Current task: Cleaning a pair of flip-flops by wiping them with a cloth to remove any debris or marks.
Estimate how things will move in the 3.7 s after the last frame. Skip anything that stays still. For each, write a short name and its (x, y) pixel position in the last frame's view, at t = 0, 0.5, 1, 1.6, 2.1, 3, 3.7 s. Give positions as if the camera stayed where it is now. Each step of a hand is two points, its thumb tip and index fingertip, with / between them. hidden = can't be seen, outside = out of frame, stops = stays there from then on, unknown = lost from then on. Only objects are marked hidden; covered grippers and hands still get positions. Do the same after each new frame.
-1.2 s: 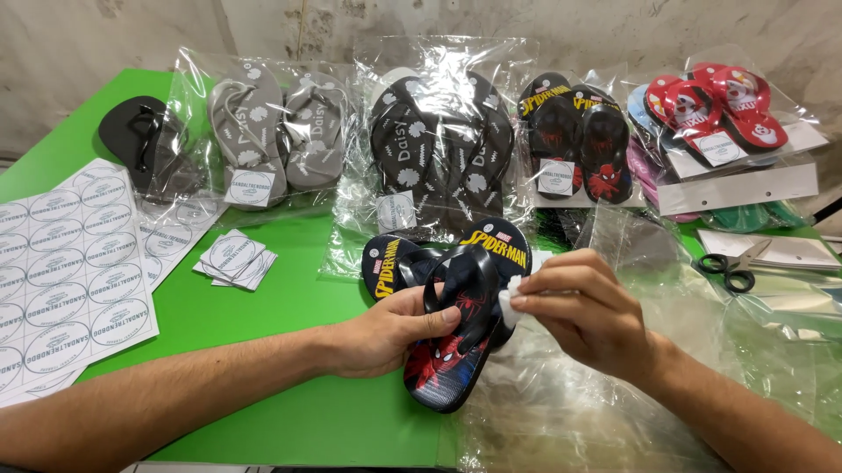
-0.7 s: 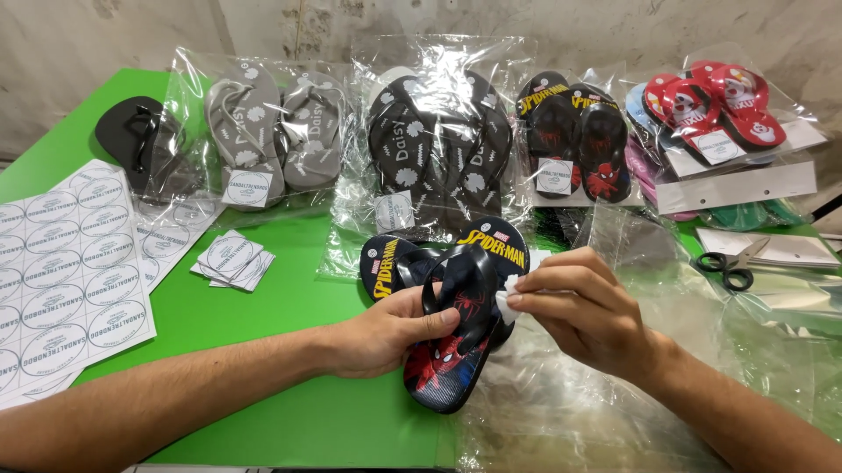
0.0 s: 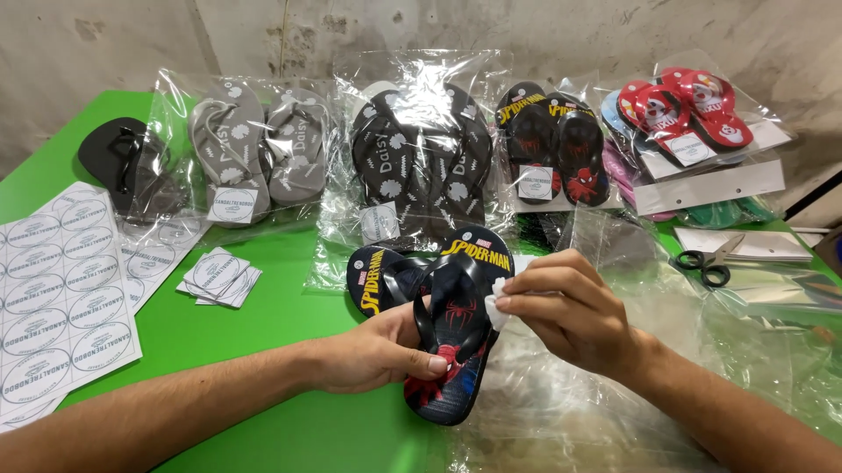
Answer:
black Spider-Man flip-flop: (458, 325) (459, 313) (458, 310) (460, 306) (458, 306) (459, 305) (459, 313)
small white wiping cloth: (497, 304) (482, 335) (479, 349) (481, 341) (475, 343) (496, 283) (516, 241)
left hand: (444, 370)/(458, 333) (448, 352)/(458, 342) (451, 345)/(444, 349) (452, 343)/(439, 350) (449, 340)/(453, 345) (450, 339)/(467, 329) (445, 343)/(454, 328)
right hand: (513, 306)/(500, 301) (508, 342)/(485, 338) (504, 356)/(480, 357) (503, 352)/(484, 348) (500, 352)/(479, 349) (511, 286)/(500, 282) (525, 249)/(516, 239)

